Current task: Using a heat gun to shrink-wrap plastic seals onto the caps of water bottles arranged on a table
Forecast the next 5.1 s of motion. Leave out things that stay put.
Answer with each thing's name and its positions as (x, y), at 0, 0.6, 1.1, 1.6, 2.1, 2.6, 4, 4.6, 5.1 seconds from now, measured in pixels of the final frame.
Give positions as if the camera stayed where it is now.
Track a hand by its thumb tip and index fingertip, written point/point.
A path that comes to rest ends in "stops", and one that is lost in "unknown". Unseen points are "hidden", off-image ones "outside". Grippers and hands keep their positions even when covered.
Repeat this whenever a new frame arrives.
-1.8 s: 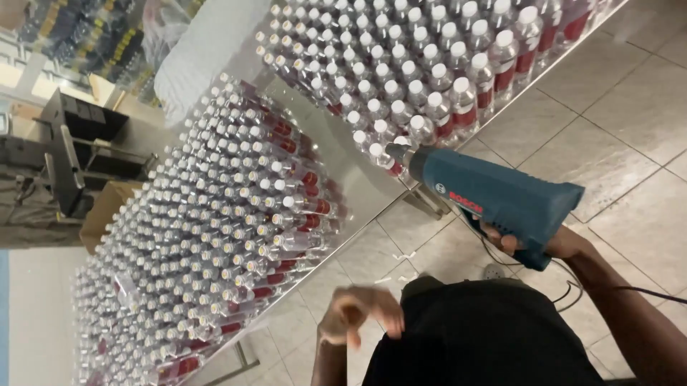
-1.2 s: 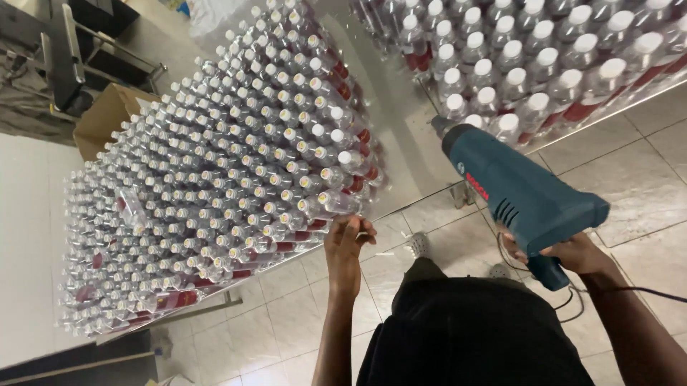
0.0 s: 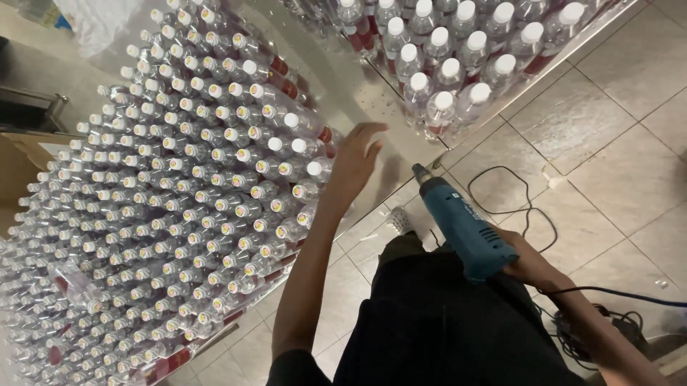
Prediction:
blue heat gun: (464, 227) (520, 219) (502, 211) (501, 215) (490, 214) (478, 222) (501, 196) (498, 189) (504, 186)
white-capped water bottle: (438, 114) (423, 131) (407, 144) (409, 153) (407, 154) (393, 162) (331, 200) stops
white-capped water bottle: (416, 99) (416, 99) (416, 99) (416, 99) (416, 99) (416, 99) (425, 108) (392, 128) (392, 132)
left hand: (381, 139)/(388, 127) (407, 138)/(422, 121) (401, 144)/(409, 125) (409, 136)/(403, 126) (393, 149)/(405, 136) (389, 148)/(393, 137) (406, 108)/(428, 88) (391, 126)/(388, 104) (390, 127)/(389, 111)
right hand: (484, 256)/(467, 221) (539, 245)/(535, 245) (530, 233)/(527, 228) (527, 241)/(521, 228) (514, 244)/(503, 219) (498, 252)/(497, 244) (524, 231)/(514, 203) (527, 214)/(528, 210) (524, 204)/(525, 199)

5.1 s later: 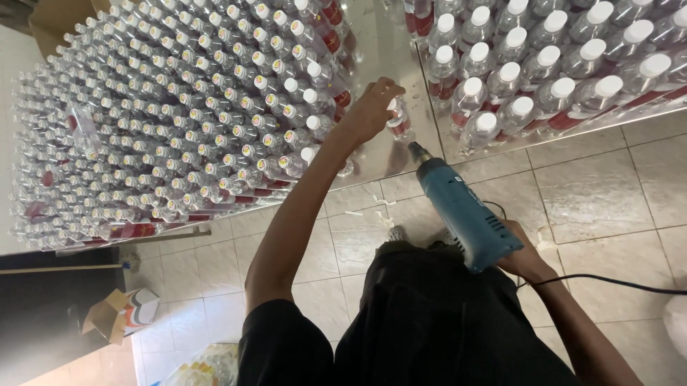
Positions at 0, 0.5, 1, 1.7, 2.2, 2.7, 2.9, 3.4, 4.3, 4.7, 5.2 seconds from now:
blue heat gun: (464, 212) (456, 214) (461, 206) (465, 216) (448, 200) (433, 198) (433, 199) (447, 191) (433, 179) (430, 177) (429, 174)
white-capped water bottle: (398, 119) (388, 125) (343, 147) stops
white-capped water bottle: (442, 73) (442, 73) (442, 73) (442, 73) (442, 73) (430, 64) (433, 68) (398, 70) (388, 67) (385, 71) (378, 76)
left hand: (395, 113)/(401, 98) (385, 119)/(384, 105) (340, 149)/(341, 134) (369, 97)/(370, 95) (369, 59)/(372, 59) (417, 54)/(448, 53) (439, 65)/(447, 60) (406, 61)/(404, 52) (378, 66)/(397, 44) (387, 63)/(388, 52) (378, 69)/(376, 57)
right hand: (471, 235)/(475, 232) (466, 241)/(466, 238) (476, 242)/(475, 236) (476, 250)/(477, 244) (444, 248)/(447, 242) (426, 249)/(432, 243) (428, 256)/(434, 251) (434, 244)/(439, 237) (431, 208)/(437, 200) (429, 210)/(435, 199) (435, 203)/(434, 199)

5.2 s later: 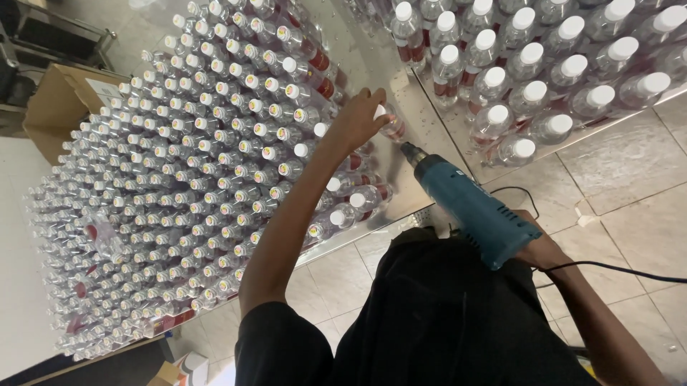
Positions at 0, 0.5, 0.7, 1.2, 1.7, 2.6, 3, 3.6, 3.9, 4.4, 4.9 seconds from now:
blue heat gun: (469, 208) (463, 205) (473, 207) (475, 196) (467, 200) (477, 200) (473, 192) (445, 182) (440, 175) (437, 156) (430, 161)
white-capped water bottle: (391, 123) (389, 129) (378, 142) (368, 166) stops
white-capped water bottle: (408, 33) (408, 33) (408, 33) (408, 33) (408, 33) (408, 33) (408, 33) (408, 33) (402, 38) (396, 48) (395, 60)
left hand: (389, 117)/(384, 106) (380, 127)/(381, 114) (372, 144)/(371, 131) (427, 279)/(455, 242) (453, 283)/(480, 274) (399, 313)/(409, 312) (408, 306)/(411, 304) (394, 20)/(407, 11) (402, 26)/(407, 15) (396, 33)/(408, 17) (397, 45)/(397, 33)
right hand: (486, 238)/(482, 233) (482, 234)/(479, 230) (496, 239)/(487, 231) (488, 227)/(488, 217) (486, 232)/(487, 223) (495, 236)/(491, 221) (488, 237)/(485, 216) (456, 221)/(456, 202) (437, 207)/(442, 205) (435, 189)/(440, 185) (441, 190)/(445, 184)

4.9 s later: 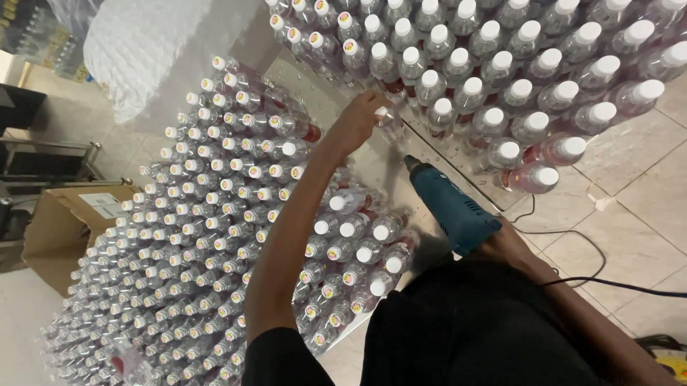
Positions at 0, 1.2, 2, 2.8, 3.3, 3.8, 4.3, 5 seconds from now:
blue heat gun: (451, 206) (445, 194) (447, 192) (439, 200) (429, 199) (429, 196) (423, 177) (438, 177)
white-capped water bottle: (391, 124) (341, 169) stops
water bottle with yellow cap sticker: (355, 60) (355, 60) (364, 106) (362, 128) (357, 131) (355, 140) (323, 145) (323, 145)
water bottle with yellow cap sticker: (324, 53) (324, 53) (324, 53) (324, 53) (324, 53) (324, 53) (317, 78) (350, 105)
left hand: (391, 114)/(387, 102) (333, 165)/(329, 151) (358, 101)/(353, 86) (360, 118)/(356, 104) (354, 122)/(360, 110) (351, 135)/(352, 119) (316, 88)/(316, 75) (352, 93)/(341, 86)
right hand: (472, 232)/(472, 226) (461, 227)/(458, 217) (460, 226)/(456, 212) (456, 227)/(449, 209) (450, 227)/(442, 208) (449, 231)/(439, 209) (449, 216)/(438, 190) (456, 226)/(452, 195)

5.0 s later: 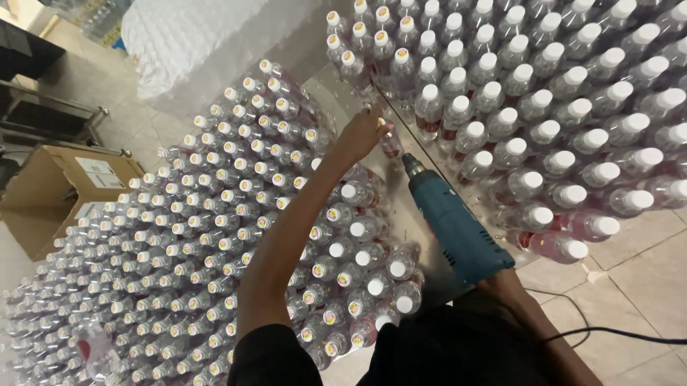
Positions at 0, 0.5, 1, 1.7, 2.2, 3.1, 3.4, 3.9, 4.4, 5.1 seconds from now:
blue heat gun: (454, 223) (459, 228) (450, 231) (445, 231) (439, 202) (430, 186) (428, 189) (421, 188) (421, 188) (414, 166)
water bottle with yellow cap sticker: (389, 138) (386, 147) (387, 147) (376, 149) (346, 148) stops
water bottle with yellow cap sticker: (355, 72) (355, 72) (355, 72) (355, 72) (355, 72) (367, 105) (368, 106) (369, 111) (368, 111) (342, 116)
left hand: (391, 127)/(381, 118) (387, 134)/(385, 126) (389, 134)/(386, 127) (380, 134)/(372, 126) (349, 137)/(343, 129) (369, 91)/(364, 88) (365, 96)/(368, 92) (357, 101)/(374, 96) (361, 110)/(371, 100) (335, 100)/(334, 99)
right hand: (464, 275)/(465, 244) (465, 274)/(466, 244) (459, 273)/(461, 245) (454, 271)/(456, 245) (448, 251)/(451, 228) (436, 232)/(440, 214) (434, 233)/(437, 215) (430, 232)/(433, 216) (432, 228)/(436, 217) (423, 206)/(426, 185)

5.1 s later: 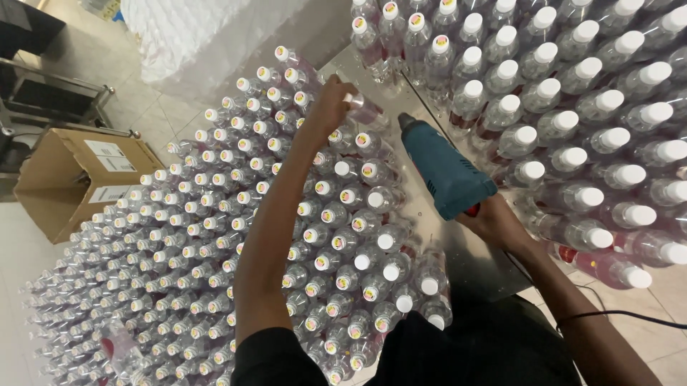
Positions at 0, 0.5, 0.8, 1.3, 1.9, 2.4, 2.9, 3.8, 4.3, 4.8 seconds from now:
blue heat gun: (443, 168) (433, 137) (429, 143) (430, 139) (441, 152) (429, 157) (430, 156) (418, 122) (427, 140) (429, 140)
water bottle with yellow cap sticker: (365, 112) (335, 112) hidden hidden hidden hidden hidden hidden hidden hidden
water bottle with yellow cap sticker: (368, 43) (368, 43) (377, 45) (368, 68) (371, 83) (368, 82) (361, 86) (347, 101) stops
water bottle with yellow cap sticker: (365, 9) (365, 9) (365, 9) (365, 9) (365, 9) (365, 9) (365, 9) (371, 16) (368, 57) (365, 60)
left hand: (357, 93)/(356, 90) (341, 67)/(346, 56) (365, 33)/(376, 23) (362, 51)/(355, 44) (362, 70)/(359, 58) (359, 68)/(371, 66) (356, 76)/(358, 62) (358, 5)/outside (353, 53)/(362, 40) (367, 52)/(357, 51)
right hand: (452, 213)/(455, 189) (435, 182)/(440, 161) (435, 189)/(445, 172) (435, 184)/(446, 163) (441, 193)/(451, 162) (439, 203)/(445, 173) (440, 200)/(448, 177) (418, 164)/(430, 133) (427, 183)/(440, 156) (433, 188)/(445, 180)

